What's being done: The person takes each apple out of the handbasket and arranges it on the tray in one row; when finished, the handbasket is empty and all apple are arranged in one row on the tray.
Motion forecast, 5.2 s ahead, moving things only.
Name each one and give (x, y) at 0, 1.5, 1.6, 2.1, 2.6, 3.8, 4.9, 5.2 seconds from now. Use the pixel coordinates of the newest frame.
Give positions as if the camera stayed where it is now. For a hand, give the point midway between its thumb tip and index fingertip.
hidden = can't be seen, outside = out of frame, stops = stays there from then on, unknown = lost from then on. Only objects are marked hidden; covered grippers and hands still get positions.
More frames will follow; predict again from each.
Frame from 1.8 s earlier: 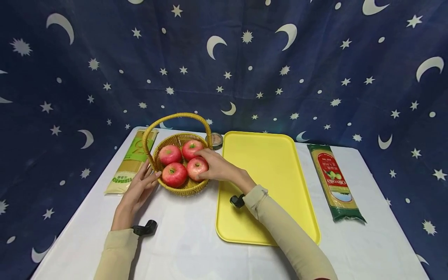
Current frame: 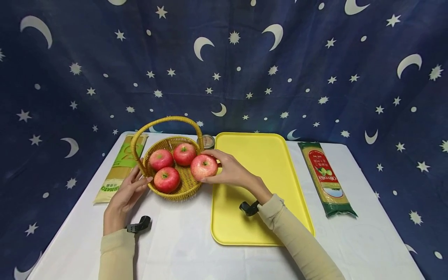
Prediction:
red apple: (204, 168) (246, 152) stops
red apple: (167, 180) (167, 180) (167, 180) (167, 180) (167, 180) (174, 177) stops
right hand: (203, 168) (247, 149) (247, 150) (246, 149) (234, 149) (178, 174) (172, 176) (173, 175)

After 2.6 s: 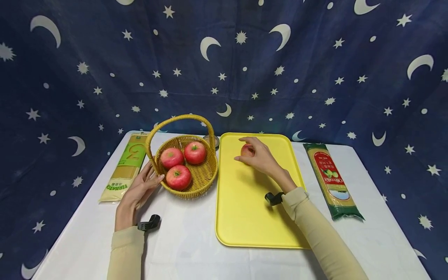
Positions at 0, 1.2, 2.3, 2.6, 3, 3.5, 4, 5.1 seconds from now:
red apple: (178, 177) (179, 177) (179, 176) (181, 176) (187, 173) (207, 176) (238, 178) (257, 170)
right hand: (239, 150) (183, 173) (177, 176) (178, 175) (185, 173) (207, 175) (238, 177) (257, 169)

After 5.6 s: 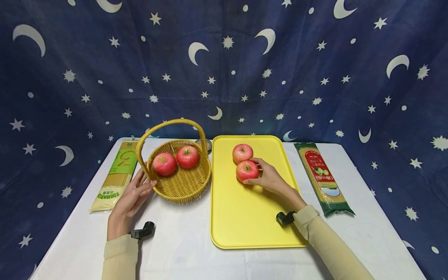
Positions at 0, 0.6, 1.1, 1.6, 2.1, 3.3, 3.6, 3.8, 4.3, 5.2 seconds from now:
red apple: (188, 157) (188, 157) (188, 157) (188, 157) (188, 157) (185, 159) (184, 165) (184, 168) (184, 172) (192, 173)
right hand: (248, 171) (250, 165) (238, 162) (215, 160) (194, 162) (180, 161) (179, 167) (179, 170) (180, 174) (187, 174)

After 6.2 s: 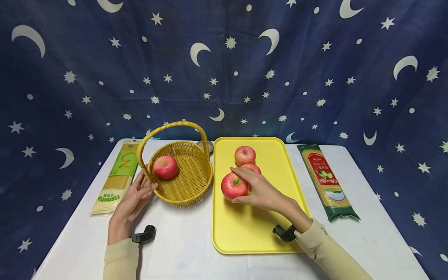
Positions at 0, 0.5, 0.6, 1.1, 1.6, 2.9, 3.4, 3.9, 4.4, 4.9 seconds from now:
red apple: (234, 186) (251, 194) stops
right hand: (232, 187) (248, 193) (250, 194) (252, 194) (250, 192) (225, 175) (200, 169) (181, 164) (167, 162) (163, 163)

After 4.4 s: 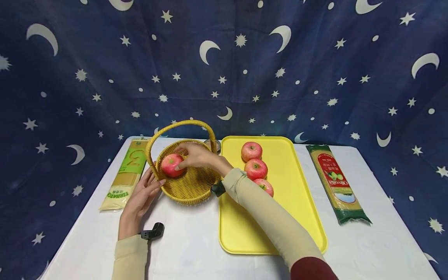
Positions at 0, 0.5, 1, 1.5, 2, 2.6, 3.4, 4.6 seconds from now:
red apple: (172, 166) (172, 165) (172, 165) (178, 165) (185, 168) (209, 179) (247, 203) (267, 219)
right hand: (175, 160) (171, 161) (170, 164) (176, 163) (184, 167) (207, 179) (247, 204) (267, 220)

